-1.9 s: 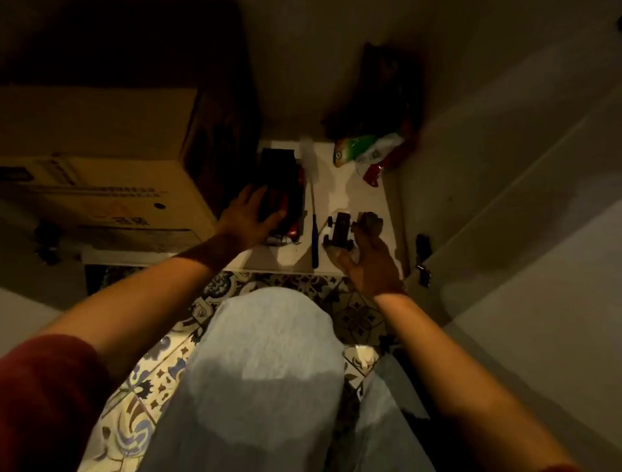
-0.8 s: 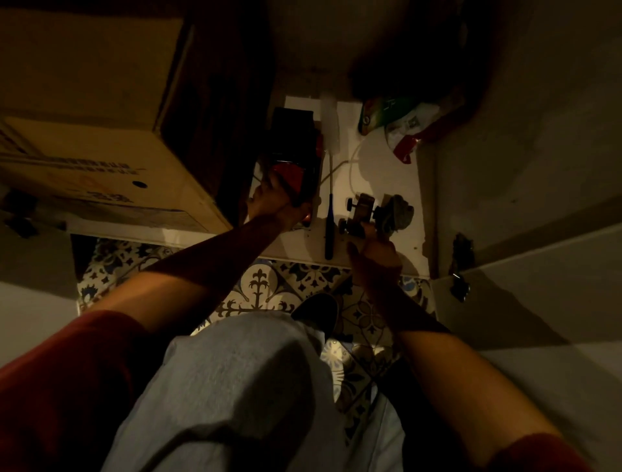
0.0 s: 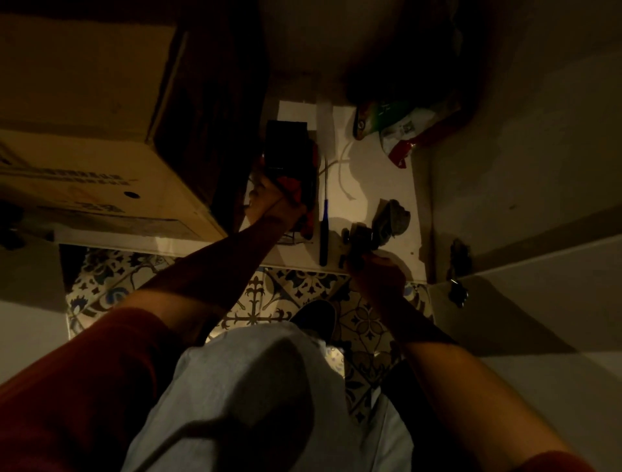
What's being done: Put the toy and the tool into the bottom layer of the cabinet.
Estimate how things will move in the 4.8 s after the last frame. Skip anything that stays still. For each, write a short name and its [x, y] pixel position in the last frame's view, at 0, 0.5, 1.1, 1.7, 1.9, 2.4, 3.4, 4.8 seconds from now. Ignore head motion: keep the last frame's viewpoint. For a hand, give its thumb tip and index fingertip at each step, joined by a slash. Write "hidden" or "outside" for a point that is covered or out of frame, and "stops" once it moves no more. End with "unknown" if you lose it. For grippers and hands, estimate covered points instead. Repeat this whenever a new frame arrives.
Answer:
red and black vintage toy car: [290, 179] [296, 188] [304, 153] outside outside outside outside outside
small black toy truck: [359, 242] [367, 241] [400, 219] [465, 104] [358, 29] [196, 21] [32, 46] [27, 79]
left hand: [308, 206]/[255, 171] [308, 208]/[275, 177] [302, 202]/[285, 154] outside unknown
right hand: [346, 270]/[361, 277] [359, 257]/[373, 264] [389, 233]/[410, 255] [458, 142]/[546, 180] [355, 86]/[436, 138] [197, 28]/[269, 68] [40, 71]/[71, 63] [152, 28]/outside

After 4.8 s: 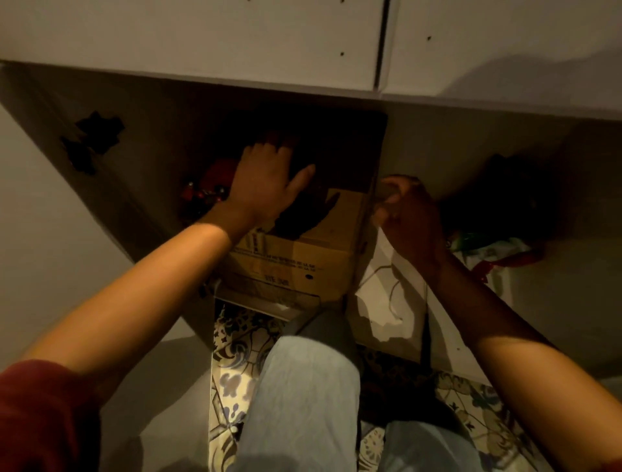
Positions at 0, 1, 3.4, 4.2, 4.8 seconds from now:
blue-handled screwdriver: [427, 336] [427, 336] [422, 273] [325, 230] [317, 226]
small grey toy: [478, 331] [478, 331] [450, 326] [384, 223] [346, 202]
left hand: [309, 166]/[289, 148] [427, 319]/[410, 291] [424, 289]/[425, 304] [327, 247]/[338, 249] [322, 242]/[336, 248]
right hand: [380, 207]/[384, 179] [483, 312]/[493, 294] [450, 329]/[456, 343] [385, 225]/[392, 220] [357, 201]/[360, 188]

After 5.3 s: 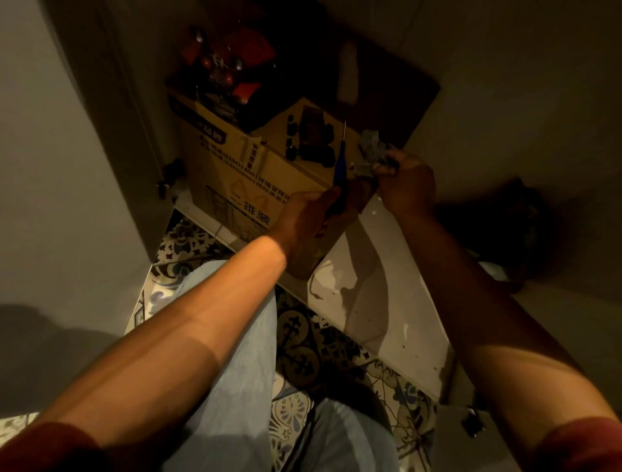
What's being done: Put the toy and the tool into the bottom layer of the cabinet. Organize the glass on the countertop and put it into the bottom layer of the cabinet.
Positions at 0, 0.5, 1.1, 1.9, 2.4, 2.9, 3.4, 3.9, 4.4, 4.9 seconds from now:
left hand: [337, 187]/[336, 209] [323, 198]/[318, 212] [302, 238]/[293, 202] [169, 343]/[167, 224] unknown
right hand: [378, 164]/[384, 150] [404, 191]/[420, 159] [354, 252]/[376, 220] [453, 416]/[487, 304] unknown

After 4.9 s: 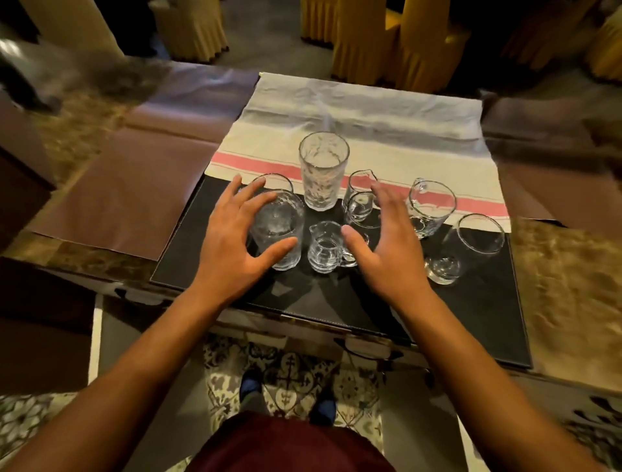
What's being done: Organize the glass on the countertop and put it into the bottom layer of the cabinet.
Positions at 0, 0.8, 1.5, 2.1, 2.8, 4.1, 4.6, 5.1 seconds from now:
large textured glass tumbler: [279, 230] [246, 224] [186, 213] [179, 217] [173, 218] [168, 214] [167, 222] [167, 222]
large textured glass tumbler: [323, 170] [323, 170] [323, 170] [313, 167] [192, 200] [211, 224] [216, 228] [216, 228]
left hand: [292, 239]/[274, 195] [263, 234]/[234, 229] [201, 211]/[165, 173] [193, 226]/[163, 203] [185, 235]/[157, 186] [176, 227]/[148, 183] [166, 231]/[126, 171] [197, 244]/[173, 208]
right hand: [345, 224]/[373, 180] [343, 226]/[373, 188] [301, 174]/[315, 129] [300, 163]/[311, 124] [166, 208]/[185, 145] [181, 237]/[207, 177] [243, 246]/[266, 192] [383, 274]/[386, 227]

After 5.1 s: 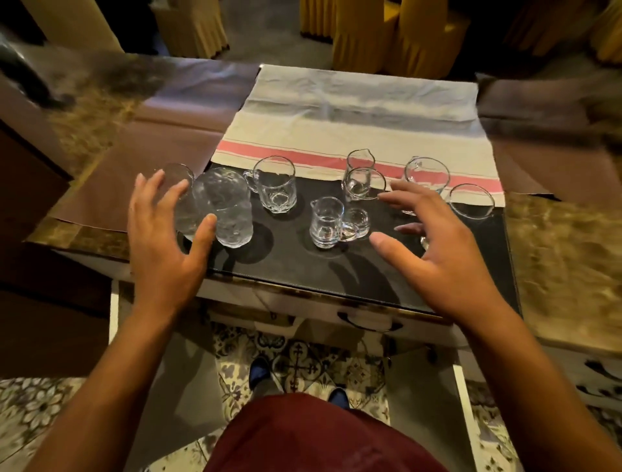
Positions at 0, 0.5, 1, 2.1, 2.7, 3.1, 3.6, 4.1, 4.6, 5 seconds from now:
slim smooth glass: [361, 200] [361, 200] [364, 206] [366, 202] [333, 220] [290, 225] [298, 230] stops
slim smooth glass: [464, 209] [464, 209] [454, 220] [460, 223] [460, 223] [457, 221] [456, 220] [430, 220] [345, 237] [348, 239]
left hand: [207, 215]/[184, 184] [308, 227]/[294, 194] [387, 199]/[388, 169] [389, 205]/[388, 175] [342, 208]/[322, 167] [310, 220]/[276, 172] [316, 230]/[306, 197] [318, 228]/[306, 194] [317, 228]/[299, 191] [318, 227]/[295, 192]
right hand: [376, 233]/[379, 192] [450, 220]/[448, 193] [442, 216]/[458, 182] [447, 221]/[472, 180] [447, 218]/[474, 179] [444, 215]/[479, 175] [443, 213]/[479, 176] [412, 221]/[431, 179] [326, 241]/[351, 183] [328, 243]/[362, 193]

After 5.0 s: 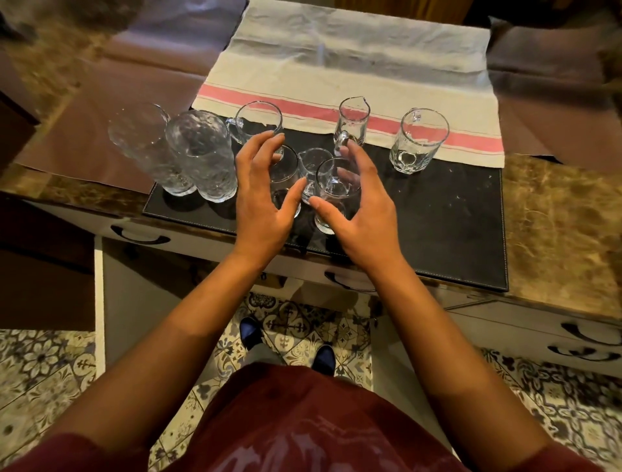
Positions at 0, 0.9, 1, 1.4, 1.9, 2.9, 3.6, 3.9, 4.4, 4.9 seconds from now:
slim smooth glass: [283, 180] [269, 186] [266, 187] [265, 186] [255, 177] [249, 180] stops
slim smooth glass: [335, 193] [335, 194] [334, 194] [310, 195] [298, 192] [291, 191] stops
left hand: [304, 180]/[280, 140] [286, 211]/[258, 176] [283, 215]/[256, 179] [280, 213]/[252, 179] [273, 203]/[242, 174] [263, 207]/[242, 185] [286, 248]/[294, 247] [331, 240]/[335, 215] [359, 239]/[343, 188] [356, 233]/[333, 185]
right hand: [313, 197]/[352, 144] [327, 221]/[348, 194] [325, 221]/[345, 194] [305, 220]/[323, 194] [292, 219]/[313, 189] [300, 226]/[307, 190] [363, 217]/[367, 195] [363, 186]/[369, 162] [339, 141]/[363, 97] [341, 146]/[344, 111]

